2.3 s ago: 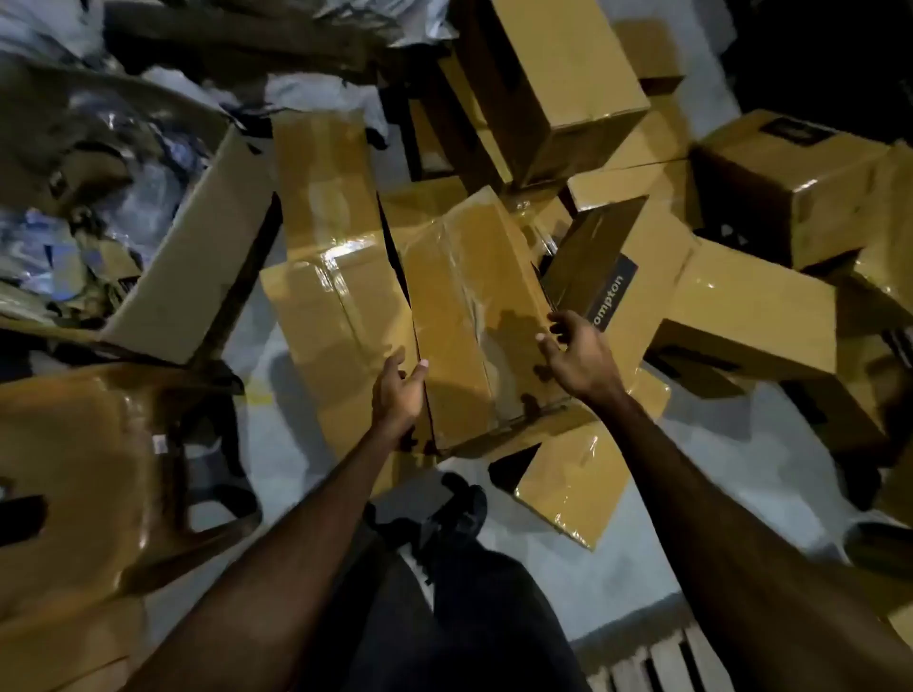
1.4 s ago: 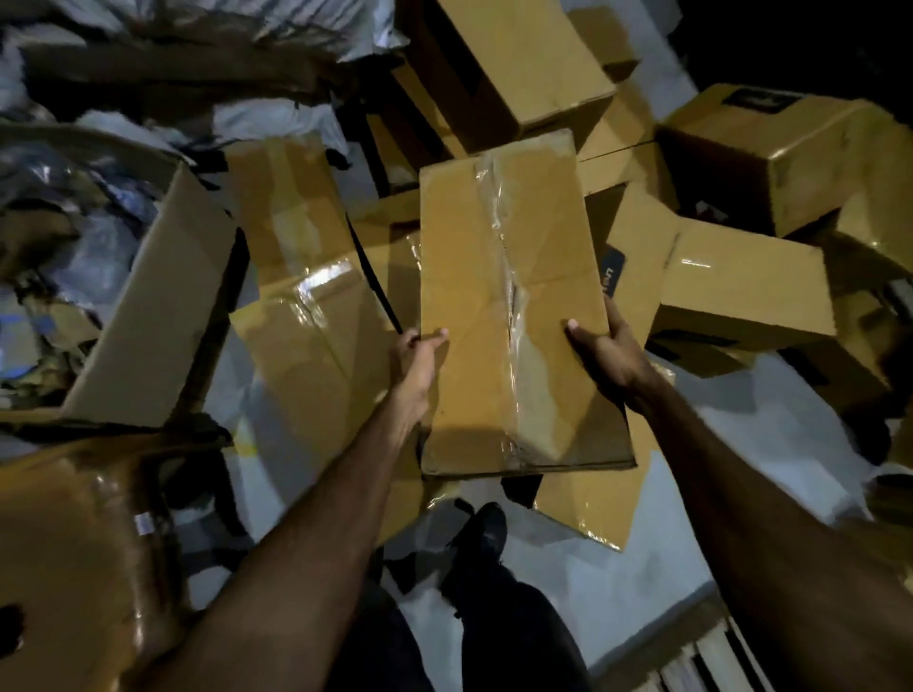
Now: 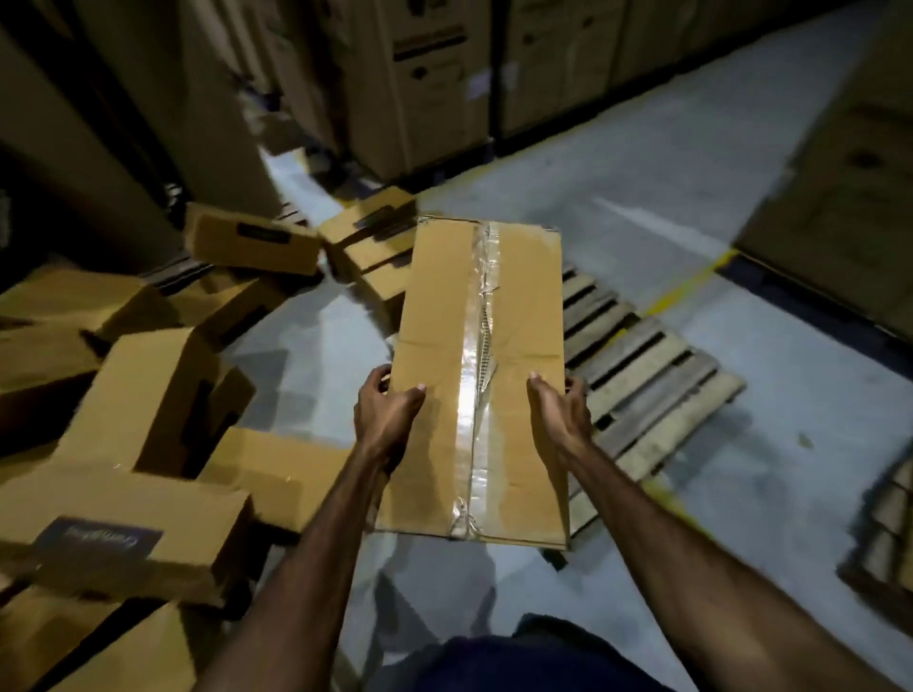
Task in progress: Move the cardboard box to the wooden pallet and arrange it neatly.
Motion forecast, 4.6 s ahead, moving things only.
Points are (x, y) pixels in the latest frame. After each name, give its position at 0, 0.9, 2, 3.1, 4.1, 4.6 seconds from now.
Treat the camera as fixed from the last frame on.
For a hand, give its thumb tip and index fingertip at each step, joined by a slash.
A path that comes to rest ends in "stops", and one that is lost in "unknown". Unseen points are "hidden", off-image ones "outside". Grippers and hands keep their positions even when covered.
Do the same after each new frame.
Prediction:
cardboard box with torn tape seam: (478, 378) (613, 291) (694, 351) (682, 374) (676, 377) (672, 379)
left hand: (424, 384)/(403, 369) (577, 275)/(571, 272) (663, 339)/(664, 329) (662, 355)/(660, 349) (631, 369)/(629, 368) (626, 372)/(628, 376)
right hand: (537, 374)/(563, 379) (650, 309)/(688, 326) (717, 365)/(748, 371) (708, 385)/(720, 385) (695, 415)/(701, 416) (689, 417)/(697, 419)

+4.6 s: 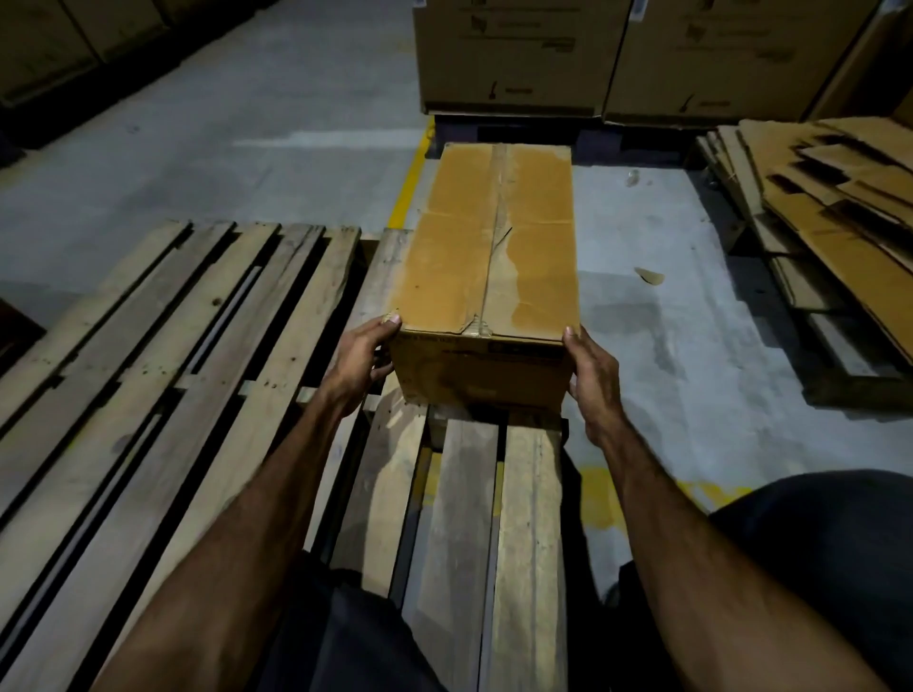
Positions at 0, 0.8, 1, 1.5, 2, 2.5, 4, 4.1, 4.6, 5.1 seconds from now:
left hand: (399, 318)/(408, 325) (403, 322)/(410, 328) (404, 323)/(411, 328) (406, 323)/(412, 328) (409, 325)/(416, 331) (384, 326)/(387, 352) unknown
right hand: (568, 326)/(571, 322) (567, 332)/(577, 324) (569, 333)/(576, 325) (572, 332)/(577, 328) (579, 331)/(583, 323) (586, 368)/(604, 373) unknown

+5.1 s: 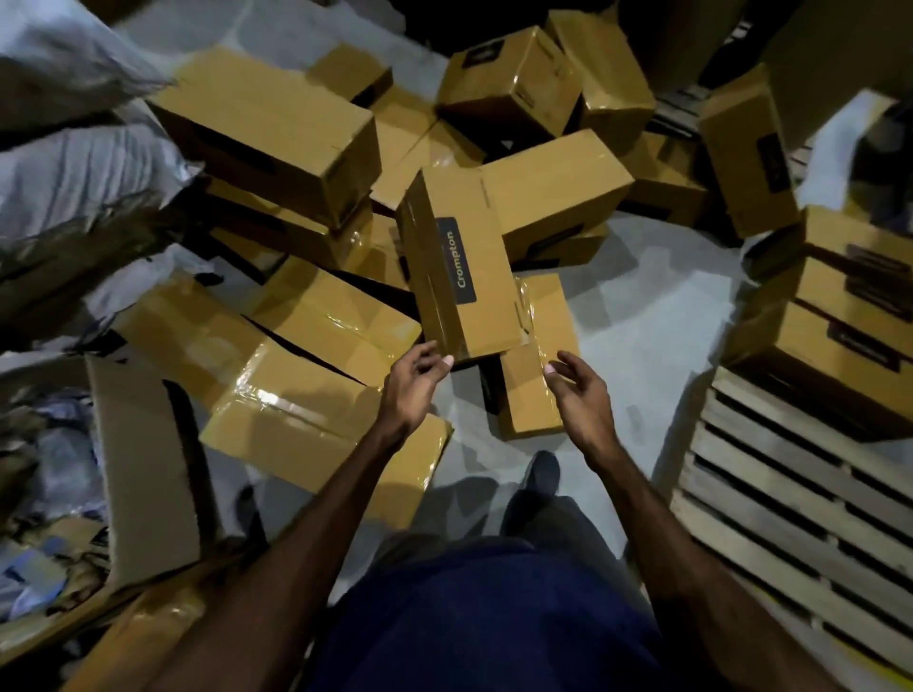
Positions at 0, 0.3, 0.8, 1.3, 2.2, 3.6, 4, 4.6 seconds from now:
brown Crompton cardboard box: (459, 264) (459, 264) (459, 264) (458, 253) (467, 254) (878, 442) outside outside
left hand: (452, 356)/(437, 345) (481, 307)/(475, 297) (440, 289)/(429, 296) (423, 314)/(424, 325) (455, 300)/(447, 302) outside outside outside
right hand: (547, 367)/(560, 351) (568, 298)/(571, 288) (485, 283)/(494, 273) (449, 298)/(474, 263) (520, 269)/(528, 264) outside outside outside

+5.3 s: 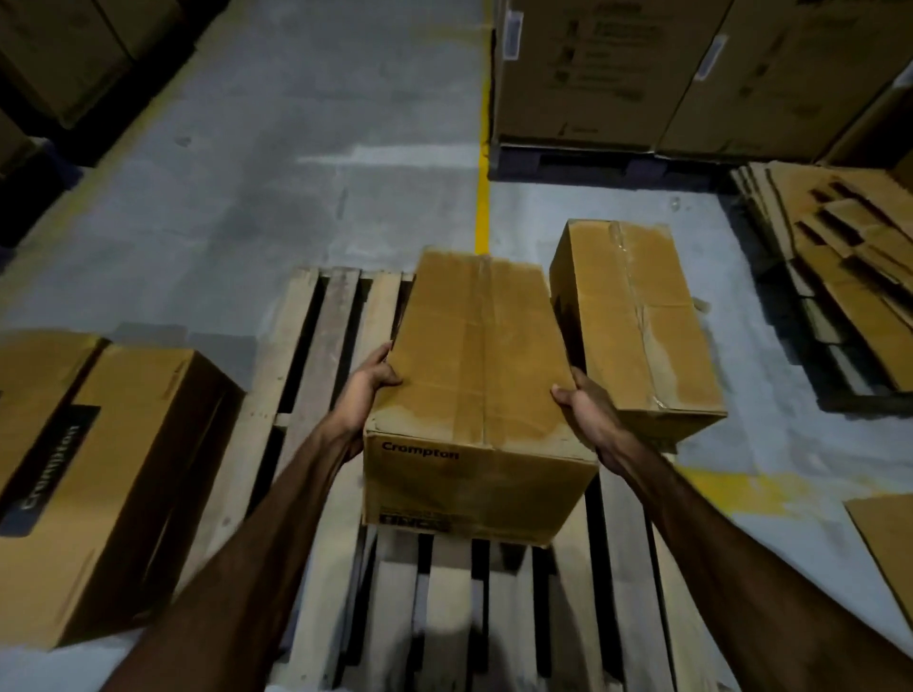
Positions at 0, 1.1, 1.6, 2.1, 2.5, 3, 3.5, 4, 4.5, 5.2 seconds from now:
brown Crompton cardboard box: (475, 392) (501, 368) (508, 360) (516, 356) (520, 358) (526, 352) (526, 351) (526, 350) (527, 352) (527, 326)
left hand: (403, 383)/(414, 352) (443, 390)/(441, 356) (452, 376)/(453, 343) (456, 368)/(462, 338) (463, 367)/(465, 337) (466, 360)/(468, 334) (468, 358)/(469, 332) (466, 361)/(470, 329) (470, 358)/(468, 328) (454, 400)/(441, 369)
right hand: (556, 388)/(553, 370) (545, 377)/(569, 351) (547, 365)/(559, 358) (554, 365)/(563, 355) (596, 371)/(598, 363) (597, 371)/(600, 350) (596, 371)/(600, 350) (596, 371)/(599, 350) (596, 372)/(599, 352) (604, 384)/(604, 366)

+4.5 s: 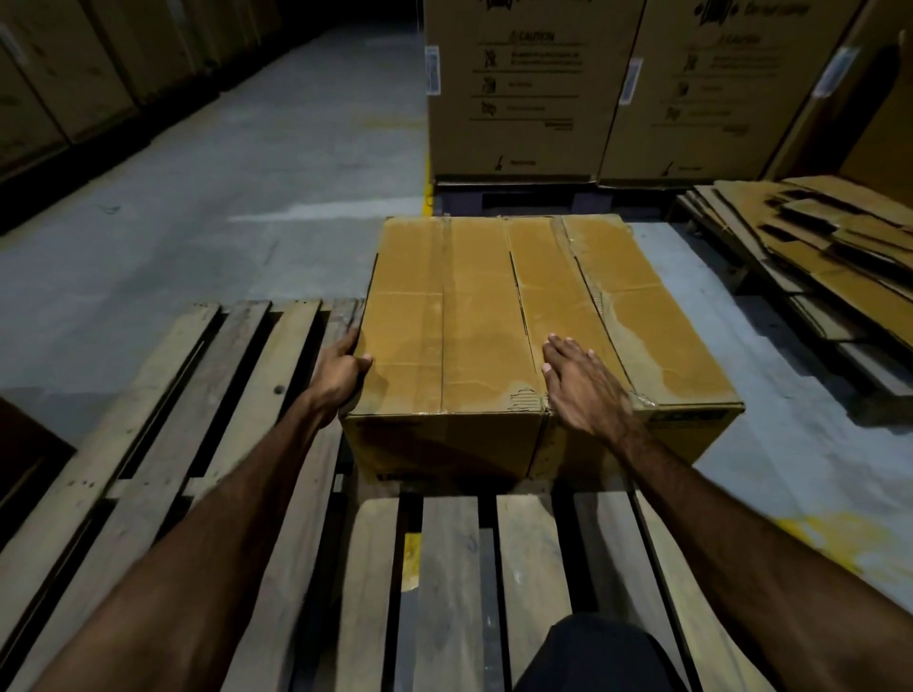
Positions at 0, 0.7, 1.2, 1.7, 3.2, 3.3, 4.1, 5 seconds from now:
left hand: (368, 359)/(366, 322) (293, 384)/(284, 345) unknown

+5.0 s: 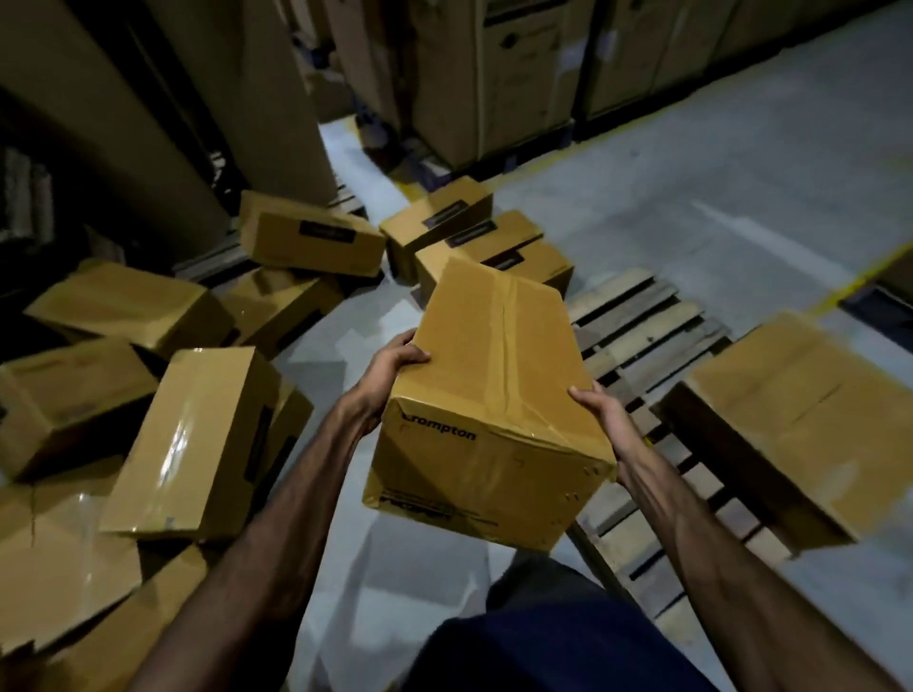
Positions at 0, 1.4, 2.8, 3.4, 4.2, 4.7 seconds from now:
Crompton cardboard box with glossy tape: (492, 399) (598, 306) (653, 324) (664, 325) (675, 329) (680, 330)
left hand: (431, 358)/(435, 336) (586, 248)/(594, 256) (613, 317)/(615, 312) (627, 316)/(629, 310) (635, 317)/(636, 311) (638, 318)/(638, 309)
right hand: (567, 391)/(572, 375) (644, 306)/(651, 312) (643, 353)/(663, 354) (653, 362)/(657, 358) (685, 391)/(705, 378) (687, 395)/(705, 377)

